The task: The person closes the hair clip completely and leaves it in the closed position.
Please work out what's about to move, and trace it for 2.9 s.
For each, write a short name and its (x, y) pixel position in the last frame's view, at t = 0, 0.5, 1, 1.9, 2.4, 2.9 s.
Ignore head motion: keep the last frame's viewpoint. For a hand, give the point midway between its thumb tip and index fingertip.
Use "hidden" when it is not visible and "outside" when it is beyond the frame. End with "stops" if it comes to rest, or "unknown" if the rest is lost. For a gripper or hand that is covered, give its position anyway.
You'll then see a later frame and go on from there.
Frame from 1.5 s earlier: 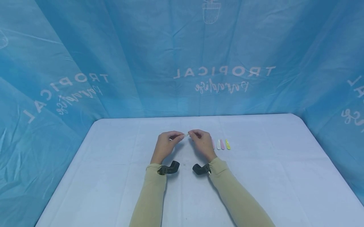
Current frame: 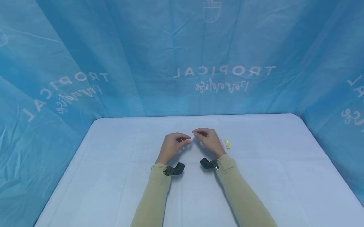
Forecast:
pale green snap hair clip: (192, 137) (196, 138) (199, 140) (201, 142) stops
left hand: (191, 140) (196, 142) (199, 143) (201, 146) stops
right hand: (194, 133) (197, 134) (200, 135) (203, 138) stops

